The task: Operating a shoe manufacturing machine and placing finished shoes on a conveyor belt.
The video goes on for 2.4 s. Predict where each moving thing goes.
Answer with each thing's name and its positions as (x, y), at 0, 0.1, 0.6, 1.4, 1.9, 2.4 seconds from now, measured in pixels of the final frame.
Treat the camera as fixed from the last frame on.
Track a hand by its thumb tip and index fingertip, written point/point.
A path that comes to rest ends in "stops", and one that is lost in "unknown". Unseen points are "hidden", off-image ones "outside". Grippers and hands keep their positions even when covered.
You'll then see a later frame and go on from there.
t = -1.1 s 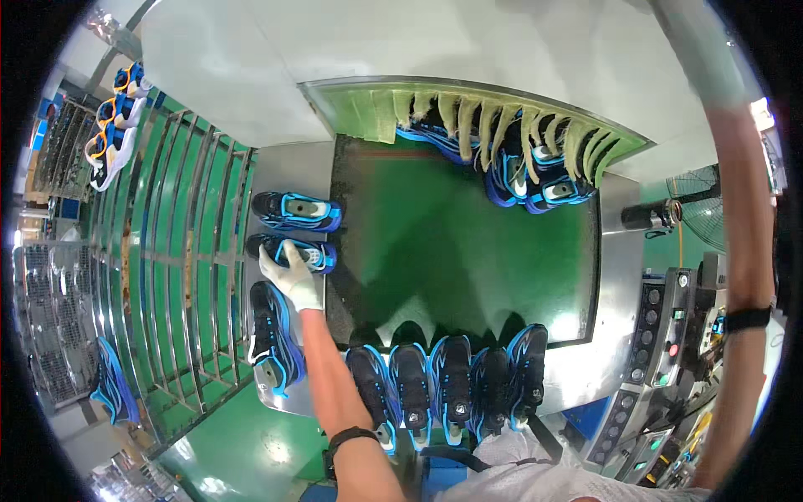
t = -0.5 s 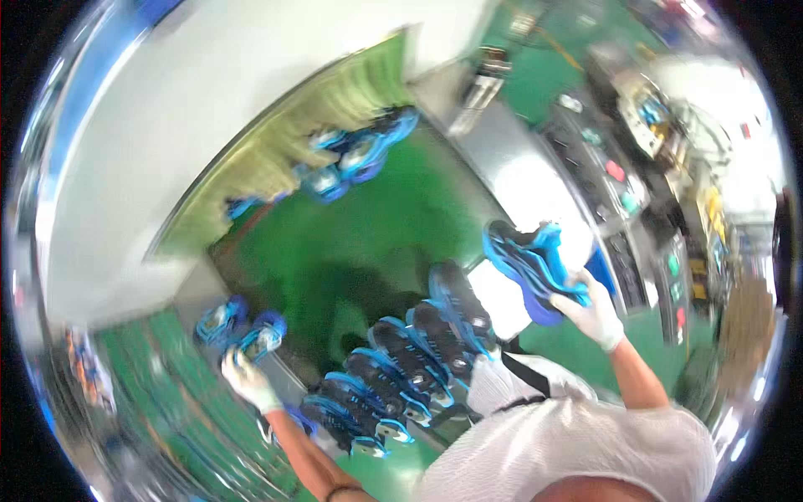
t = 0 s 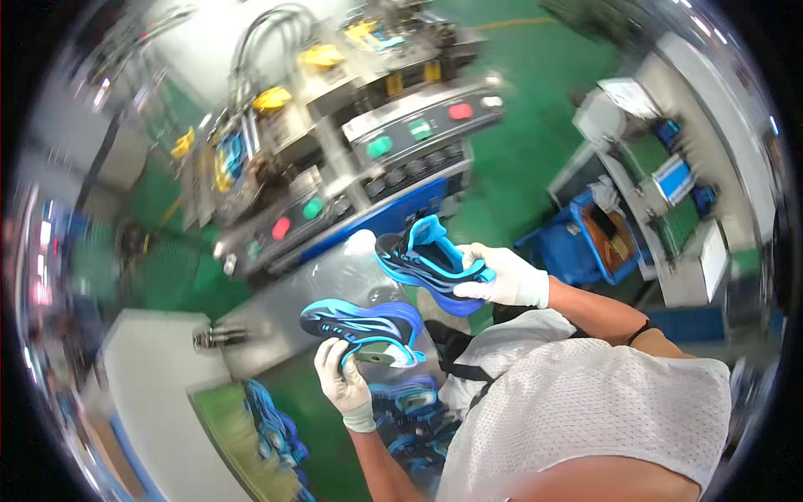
black and blue sneaker with last inside: (366, 331) (430, 272) (645, 163) (637, 131) (652, 133) hidden
black and blue sneaker: (433, 265) (506, 227) (682, 225) (692, 188) (692, 188) hidden
left hand: (351, 356)/(345, 347) (411, 296)/(409, 283) (635, 140)/(647, 143) (628, 148)/(628, 127) (453, 260)/(441, 249) (439, 362)/(416, 361)
right hand: (461, 295)/(466, 266) (522, 266)/(529, 243) (666, 242)/(684, 246) (626, 161)/(639, 136) (640, 130)/(649, 145) (626, 116)/(642, 122)

